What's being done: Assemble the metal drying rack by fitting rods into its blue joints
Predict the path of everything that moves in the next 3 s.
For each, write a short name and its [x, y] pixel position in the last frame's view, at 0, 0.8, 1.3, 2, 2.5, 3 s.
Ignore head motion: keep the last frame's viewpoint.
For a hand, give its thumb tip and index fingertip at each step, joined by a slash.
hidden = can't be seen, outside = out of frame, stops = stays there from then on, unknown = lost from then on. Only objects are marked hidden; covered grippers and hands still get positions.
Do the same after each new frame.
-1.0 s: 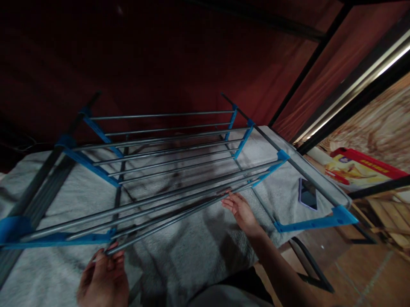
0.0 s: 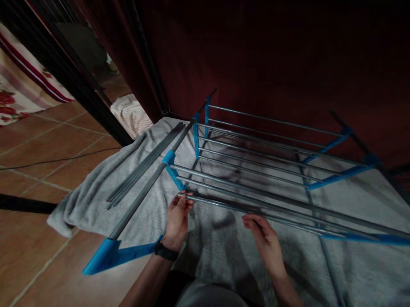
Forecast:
left hand: [188, 194]/[185, 195] [188, 189]/[189, 191] [190, 191]/[189, 191] [169, 179]/[179, 179] [170, 173]/[182, 181] [165, 175]/[180, 183]
right hand: [250, 222]/[245, 220] [238, 212]/[232, 203] [232, 209]/[221, 199] stops

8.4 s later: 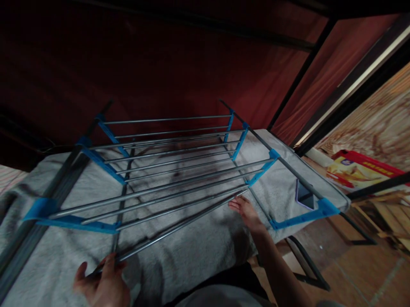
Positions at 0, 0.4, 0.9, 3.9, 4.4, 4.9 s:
grey metal rod: [189, 223] [193, 215] [192, 216] [199, 213] [202, 213] [207, 214]
left hand: [118, 252]/[90, 262] [130, 241]/[111, 242] unknown

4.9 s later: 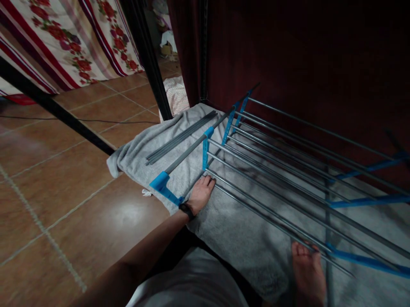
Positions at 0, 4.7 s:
grey metal rod: [263, 218] [255, 206]
left hand: [211, 187]/[217, 182] [208, 180]/[200, 172]
right hand: [296, 247]/[297, 244] [315, 240]/[312, 242]

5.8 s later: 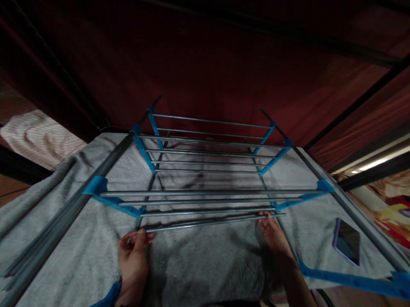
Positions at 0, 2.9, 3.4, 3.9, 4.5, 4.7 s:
grey metal rod: [206, 223] [216, 213] [213, 213] [211, 213] [209, 216] [206, 218]
right hand: [268, 216]/[268, 214] [271, 204]/[268, 206] [287, 213]/[292, 209] [275, 210]/[286, 203] [272, 216]/[283, 209] [253, 225]/[257, 220]

